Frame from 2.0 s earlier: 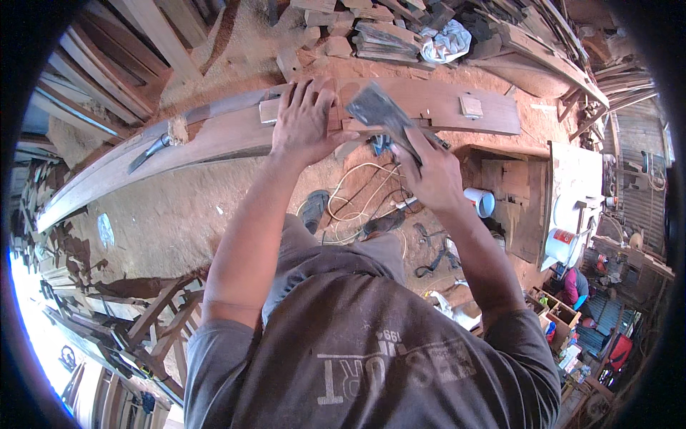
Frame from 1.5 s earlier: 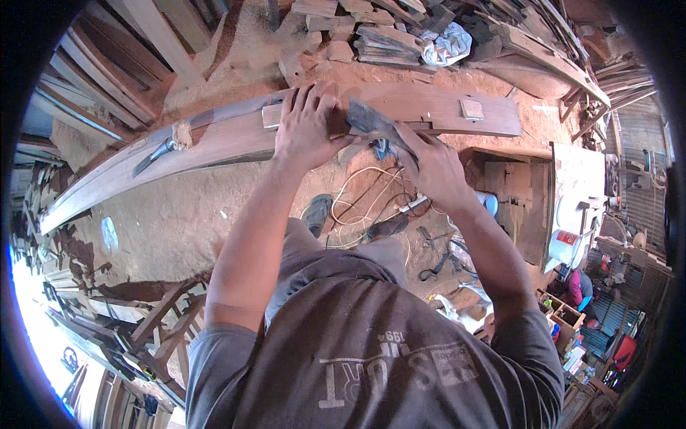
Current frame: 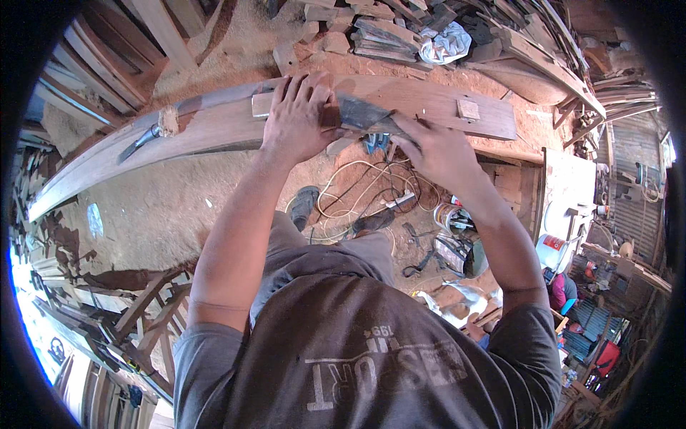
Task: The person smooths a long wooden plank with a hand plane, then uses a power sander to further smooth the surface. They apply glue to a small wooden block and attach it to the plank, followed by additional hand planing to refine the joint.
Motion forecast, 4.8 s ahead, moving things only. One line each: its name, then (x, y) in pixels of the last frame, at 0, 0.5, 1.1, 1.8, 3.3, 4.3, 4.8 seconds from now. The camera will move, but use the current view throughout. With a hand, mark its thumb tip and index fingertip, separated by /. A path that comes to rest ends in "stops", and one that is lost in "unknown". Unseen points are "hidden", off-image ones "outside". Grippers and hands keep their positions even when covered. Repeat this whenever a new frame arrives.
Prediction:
hatchet with wooden handle: (377, 120) (379, 110) (410, 115) (373, 116) (377, 300) (389, 253) (396, 221)
left hand: (337, 127)/(327, 90) (336, 129)/(325, 83) (351, 130)/(327, 91) (348, 135)/(326, 88) (355, 135)/(366, 114) (333, 205)/(329, 197) (304, 219)/(303, 214)
right hand: (402, 135)/(400, 108) (397, 139)/(396, 111) (421, 149)/(426, 121) (397, 146)/(399, 120) (378, 290)/(371, 293) (421, 252)/(420, 256) (384, 241)/(387, 245)

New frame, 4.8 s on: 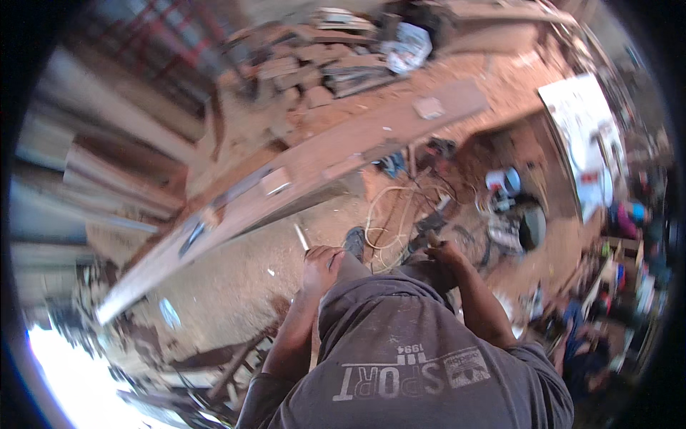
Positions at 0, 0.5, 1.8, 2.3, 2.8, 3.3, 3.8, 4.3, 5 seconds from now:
hatchet with wooden handle: (432, 230) (448, 273) (453, 294) (453, 297) (450, 298) (446, 296) (457, 291) stops
power strip with white cord: (442, 204) (442, 204) (442, 204) (442, 204) (468, 229) (462, 203) (461, 189) stops
left hand: (342, 256)/(340, 252) (390, 246)/(383, 245) (415, 259)/(409, 256) (432, 232)/(419, 227) (454, 268)/(443, 261) (433, 239)/(426, 240) (423, 212)/(423, 204) (426, 200)/(424, 198) (428, 207)/(425, 203)
right hand: (426, 251)/(433, 254) (442, 286)/(446, 291) (449, 300)/(449, 308) (451, 302)/(451, 311) (447, 303)/(446, 314) (444, 299)/(441, 312) (453, 294)/(456, 304) stops

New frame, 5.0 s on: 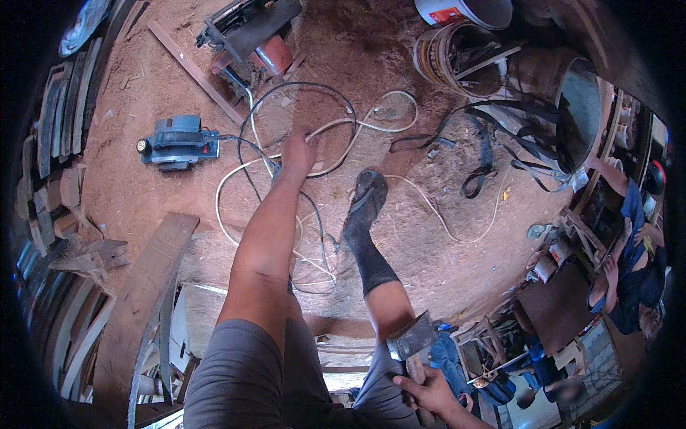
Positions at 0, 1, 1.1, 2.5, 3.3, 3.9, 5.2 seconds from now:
hatchet with wooden handle: (414, 347) (416, 342) (418, 343) (411, 337) (357, 311) outside hidden
power strip with white cord: (278, 172) (271, 191) (280, 189) (355, 206) (315, 207) stops
left hand: (317, 138)/(311, 130) (303, 199)/(278, 184) (308, 196)/(283, 182) (330, 252)/(331, 252) outside outside (119, 423)/outside
right hand: (395, 380)/(407, 390) (401, 373)/(412, 375) (402, 373)/(413, 376) (396, 366)/(411, 371) (352, 339)/(374, 316) outside unknown

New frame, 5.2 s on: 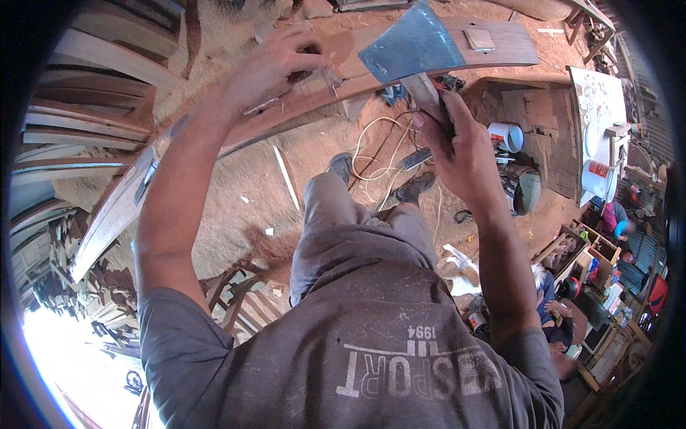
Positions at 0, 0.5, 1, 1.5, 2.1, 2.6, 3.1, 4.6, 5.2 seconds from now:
hatchet with wooden handle: (416, 62) (374, 79) (381, 69) (375, 74) (384, 61) (430, 69) (451, 80) (444, 69) (417, 66)
thin wooden peg: (333, 73) (327, 66) (333, 72) (328, 64) (333, 68) (333, 51) (362, 65) stops
left hand: (298, 73)/(327, 64) (300, 74)/(326, 62) (305, 71)/(329, 64) (298, 73)/(328, 63) (306, 66)/(333, 62) (316, 56)/(327, 44) (345, 61)/(359, 53) stops
right hand: (418, 118)/(434, 106) (397, 123)/(405, 86) (402, 115)/(411, 76) (395, 120)/(403, 85) (396, 113)/(406, 76) (424, 121)/(442, 90) (443, 127)/(460, 102) (436, 120)/(455, 88) (422, 117)/(436, 79)

